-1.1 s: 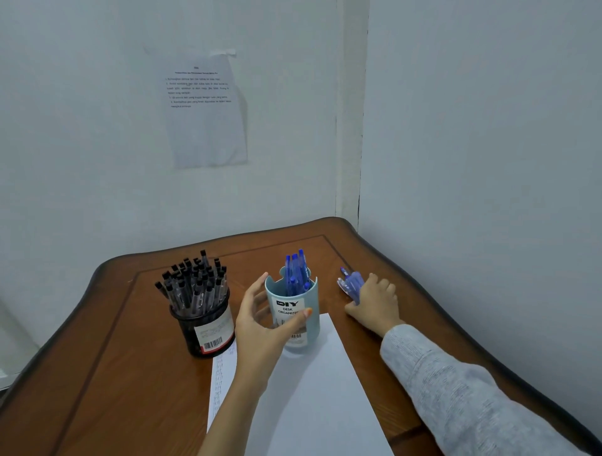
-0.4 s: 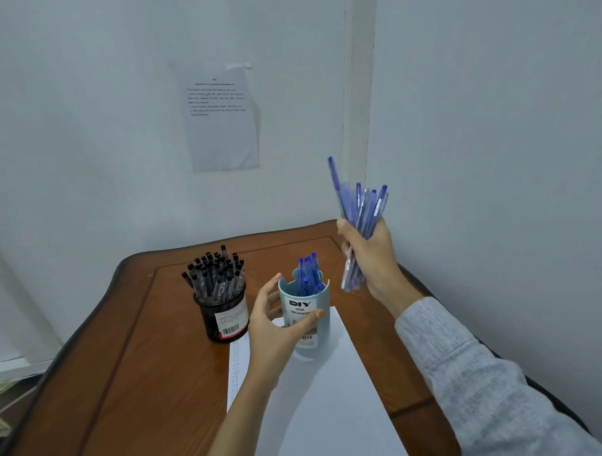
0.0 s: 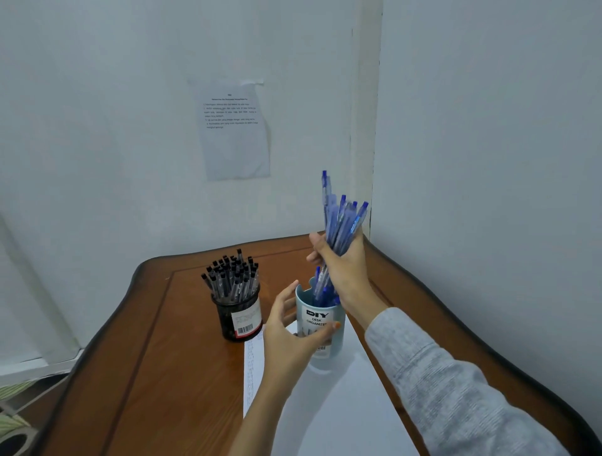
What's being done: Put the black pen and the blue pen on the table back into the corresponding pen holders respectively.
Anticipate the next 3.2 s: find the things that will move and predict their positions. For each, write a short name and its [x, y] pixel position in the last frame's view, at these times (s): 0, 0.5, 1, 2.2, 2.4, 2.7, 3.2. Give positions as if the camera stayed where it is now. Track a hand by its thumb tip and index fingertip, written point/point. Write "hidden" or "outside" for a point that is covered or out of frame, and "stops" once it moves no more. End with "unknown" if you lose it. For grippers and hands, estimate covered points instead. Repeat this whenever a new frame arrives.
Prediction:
bunch of blue pens: [337, 240] [327, 258] [309, 287] [321, 280] [337, 271] [344, 265] [337, 264]
light blue DIY pen holder: [321, 322] [315, 327] [306, 326] [320, 311] [335, 301] [337, 294] [334, 292]
left hand: [338, 329]/[303, 283] [332, 332]/[299, 287] [323, 328]/[288, 287] [316, 329]/[290, 289] [291, 352]/[285, 334] [315, 383]/[298, 342] [311, 389]/[298, 345]
right hand: [313, 232]/[325, 226] [293, 253]/[308, 230] [302, 240]/[301, 229] [317, 341]/[322, 293] [325, 323]/[340, 286] [325, 310]/[343, 279] [335, 322]/[355, 295]

